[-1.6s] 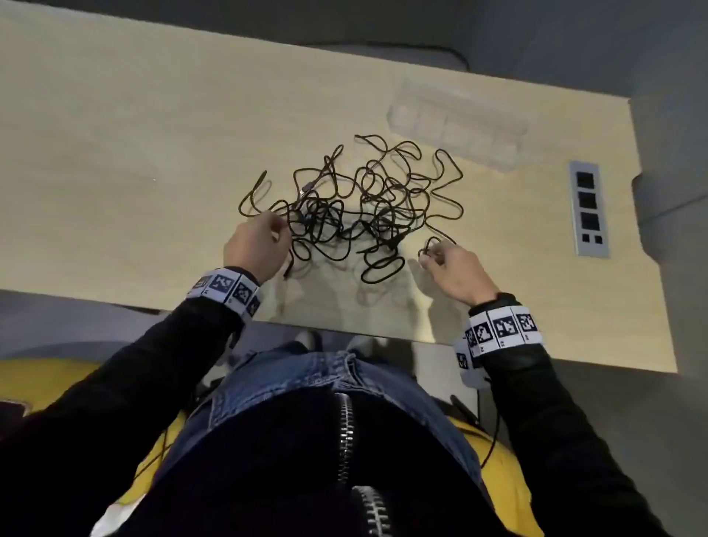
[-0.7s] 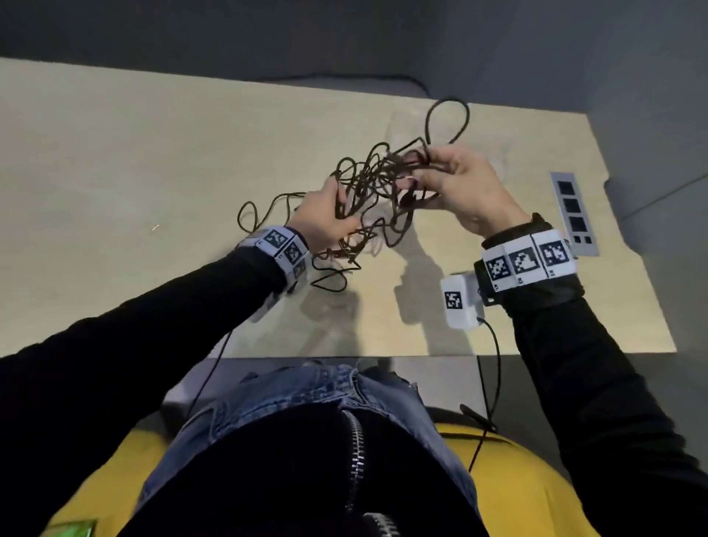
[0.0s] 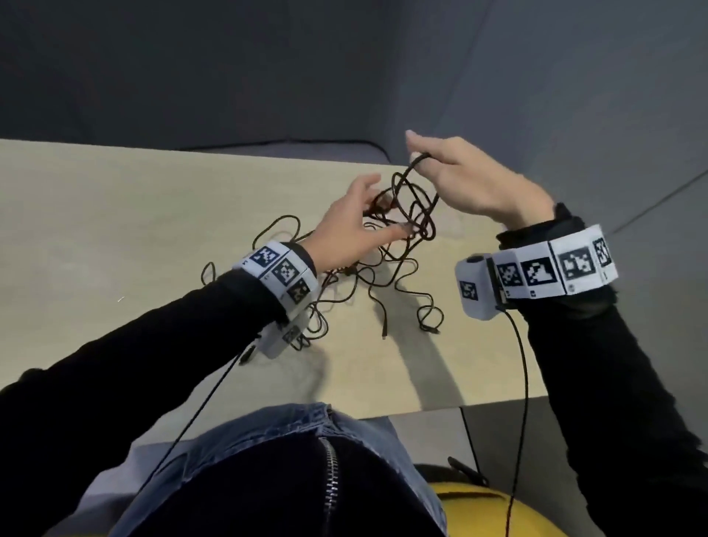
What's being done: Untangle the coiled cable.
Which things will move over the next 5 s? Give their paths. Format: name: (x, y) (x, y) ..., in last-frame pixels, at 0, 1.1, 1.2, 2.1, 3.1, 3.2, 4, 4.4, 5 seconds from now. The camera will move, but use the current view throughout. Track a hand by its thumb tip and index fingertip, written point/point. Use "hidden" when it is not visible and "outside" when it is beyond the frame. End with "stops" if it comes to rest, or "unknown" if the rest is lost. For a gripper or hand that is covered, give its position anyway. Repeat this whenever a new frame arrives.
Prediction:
tangled bunch of black cables: (365, 249) (336, 280) (333, 281) (342, 292) (355, 292) (355, 290) (359, 288) (370, 290) (379, 283)
black USB cable: (415, 199) (609, 110) (622, 106) (424, 249) (583, 131) (488, 159) (648, 147) (505, 205) (663, 145)
left hand: (409, 227)/(382, 181) (336, 231)/(342, 239) (316, 243)/(323, 237) (389, 211)/(399, 213) (381, 214)/(385, 239) (392, 209)/(391, 233) (353, 282)/(345, 293) (389, 248)/(393, 259) (408, 280)/(408, 293)
right hand: (413, 153)/(400, 138) outside outside (399, 269)/(409, 214) (657, 41)/(613, 48) (497, 114)/(480, 98) (700, 115)/(685, 138) (446, 236)/(452, 216) (639, 104)/(650, 125)

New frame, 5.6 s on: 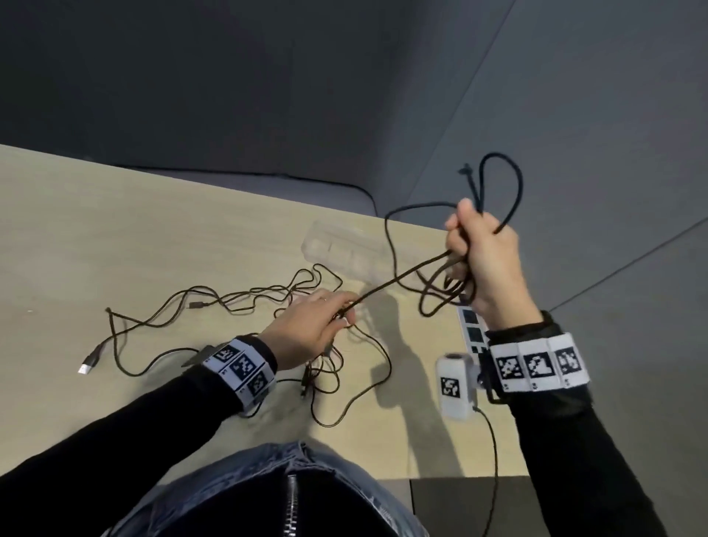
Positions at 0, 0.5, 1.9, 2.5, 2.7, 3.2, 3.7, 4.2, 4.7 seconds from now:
tangled bunch of black cables: (304, 338) (300, 353) (293, 305) (261, 349) (268, 340) (257, 343) (268, 349) (255, 338) (283, 345)
black USB cable: (459, 255) (610, 254) (362, 380) stops
black USB cable: hidden hidden hidden (323, 254) (346, 255) (324, 190) (378, 172) (322, 232) (354, 89)
left hand: (346, 315)/(358, 302) (278, 359)/(273, 362) (258, 243)/(272, 234) (298, 279)/(304, 279) (260, 267)/(262, 269) (240, 230)/(245, 197) (274, 290)/(272, 302) (260, 232)/(261, 253) (247, 269)/(255, 286)
right hand: (460, 200)/(450, 223) (636, 189)/(614, 213) (357, 251)/(350, 258) (313, 228)/(313, 233) (371, 232)/(371, 241) (393, 134)/(391, 180) outside/(493, 24) (316, 241)/(323, 249) (444, 15)/(423, 30)

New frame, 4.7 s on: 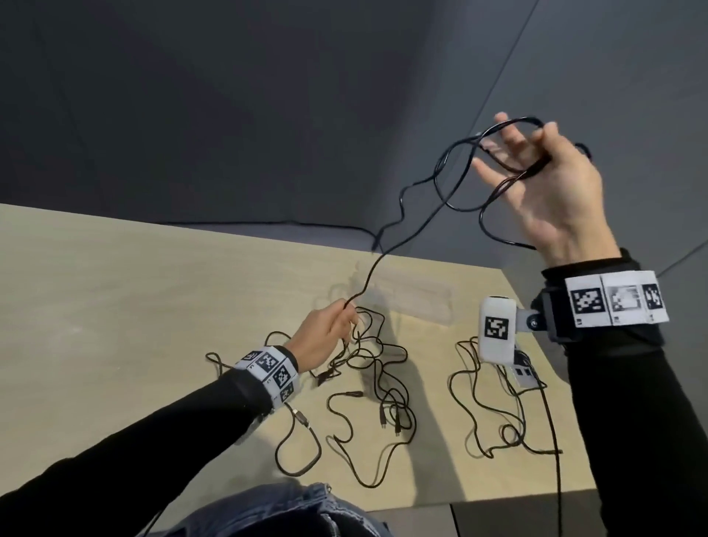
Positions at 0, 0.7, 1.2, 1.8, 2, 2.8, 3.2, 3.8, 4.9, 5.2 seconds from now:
tangled bunch of black cables: (371, 376) (367, 375) (367, 375) (367, 375) (367, 375) (371, 328) hidden hidden hidden hidden
black USB cable: (487, 177) (355, 264) (247, 229) (240, 296) stops
black USB cable: hidden hidden hidden hidden hidden (395, 275) (489, 222) (386, 297) (377, 305) (476, 215)
left hand: (351, 309)/(357, 323) (297, 272)/(304, 262) (279, 381)/(274, 361) (288, 370)/(285, 373) (289, 366)/(286, 370) (399, 351)/(360, 274) (324, 360)/(312, 366) (335, 310)/(350, 319) (380, 263)/(388, 254) (364, 366)/(353, 318)
right hand: (537, 128)/(532, 140) (335, 238)/(343, 252) (290, 191)/(273, 195) (315, 253)/(316, 270) (367, 365)/(395, 364) (414, 256)/(405, 265) (549, 174)/(534, 178) (374, 288)/(401, 299) (362, 287)/(359, 305) (502, 171)/(481, 190)

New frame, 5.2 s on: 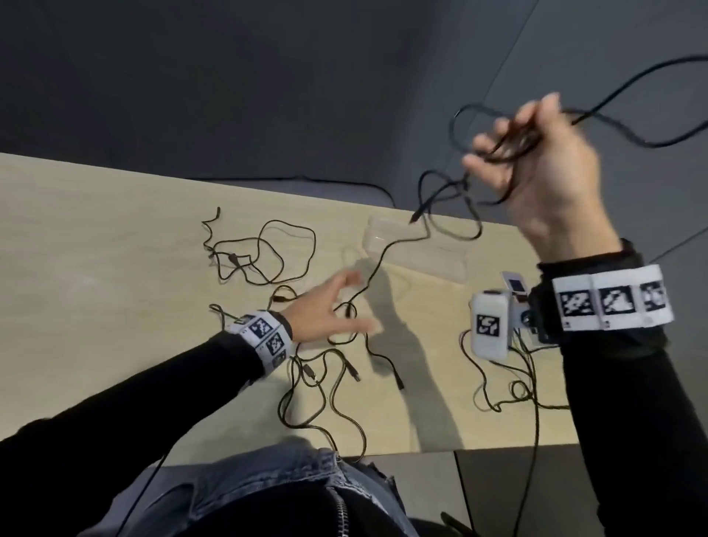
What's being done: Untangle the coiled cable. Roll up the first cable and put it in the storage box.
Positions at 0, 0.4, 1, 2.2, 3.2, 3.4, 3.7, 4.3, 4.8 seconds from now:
black USB cable: (509, 150) (497, 193) (405, 307) (388, 311) stops
black USB cable: (254, 316) (261, 318) (252, 308) (203, 327) (179, 305) stops
black USB cable: (343, 371) (343, 371) (313, 323) (390, 185) (410, 298) (377, 316) (386, 308) (422, 269) (357, 274)
left hand: (375, 320)/(364, 272) (290, 366)/(295, 364) (301, 270)/(305, 267) (195, 343)/(198, 336) (320, 229)/(330, 239) (358, 239)/(365, 244) (376, 255)/(379, 269) (363, 274)/(364, 297) (299, 195)/(316, 210)
right hand: (542, 99)/(516, 121) (503, 147)/(486, 163) (396, 274)/(414, 273) (442, 55)/(410, 101) (493, 178)/(486, 210) (416, 230)/(413, 258) (388, 252)/(377, 275) (548, 235)/(532, 241) (413, 316)/(409, 327)

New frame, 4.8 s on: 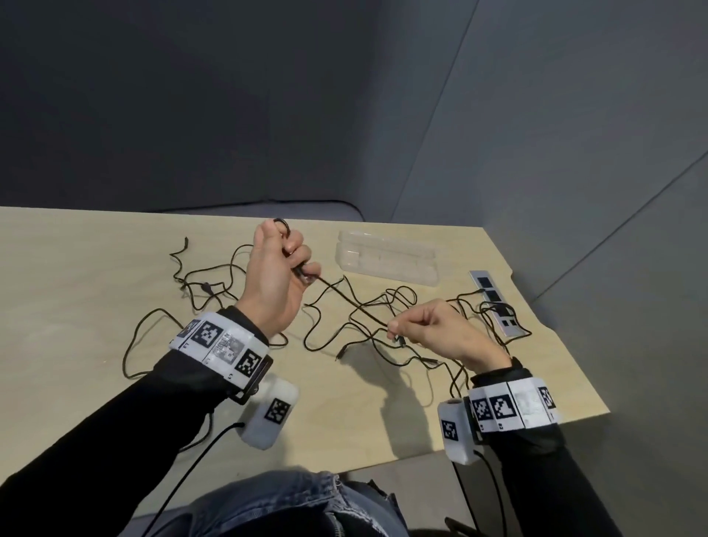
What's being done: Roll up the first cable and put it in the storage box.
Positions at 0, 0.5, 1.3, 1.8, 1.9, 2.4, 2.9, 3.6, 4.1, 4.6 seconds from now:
black USB cable: (332, 288) (353, 283) (321, 285) (362, 301) (364, 292) (341, 278) (348, 300) (331, 274) (317, 284) (320, 273)
left hand: (268, 219)/(286, 232) (348, 290)/(336, 267) (294, 228)/(310, 242) (369, 302)/(358, 308) (366, 290)/(361, 310) (332, 240)/(359, 248) (345, 271)/(349, 282) (325, 237)/(351, 241) (313, 250)/(308, 258) (321, 249)/(339, 266)
right hand: (390, 322)/(387, 333) (404, 270)/(401, 292) (347, 324)/(338, 353) (389, 285)/(387, 305) (393, 280)/(394, 295) (367, 301)/(372, 316) (357, 300)/(356, 307) (360, 297)/(362, 327) (379, 290)/(371, 294) (392, 264)/(386, 273)

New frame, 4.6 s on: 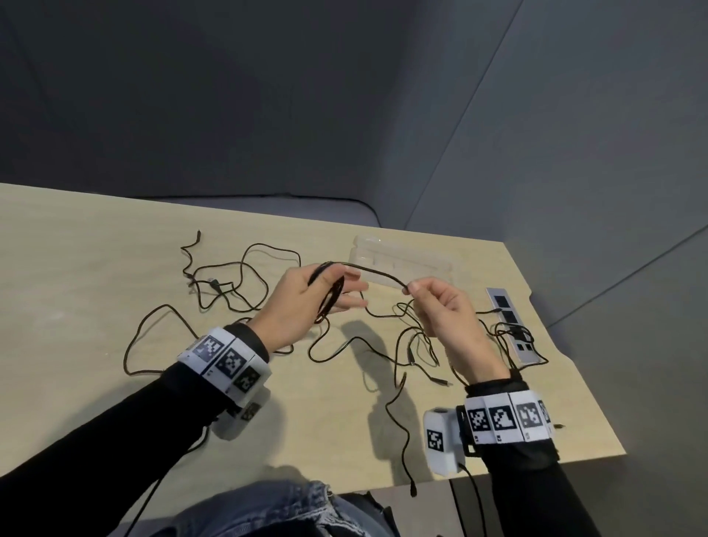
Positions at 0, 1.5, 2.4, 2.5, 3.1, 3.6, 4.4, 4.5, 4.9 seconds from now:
black USB cable: (334, 288) (307, 283) (348, 322) (348, 325) (356, 341) (374, 343) (327, 300) (328, 321) (375, 341)
left hand: (338, 263)/(355, 281) (303, 235)/(323, 249) (370, 314)/(361, 343) (369, 313)/(353, 346) (369, 299)/(367, 353) (363, 354)/(348, 366) (321, 302)/(307, 301) (318, 321)/(307, 316) (361, 345)/(354, 342)
right hand: (412, 284)/(405, 294) (359, 343)/(363, 370) (381, 305)/(371, 297) (373, 314)/(360, 297) (363, 314)/(356, 312) (384, 331)/(375, 324) (347, 353)/(336, 353) (350, 346)/(345, 353) (366, 291)/(361, 292)

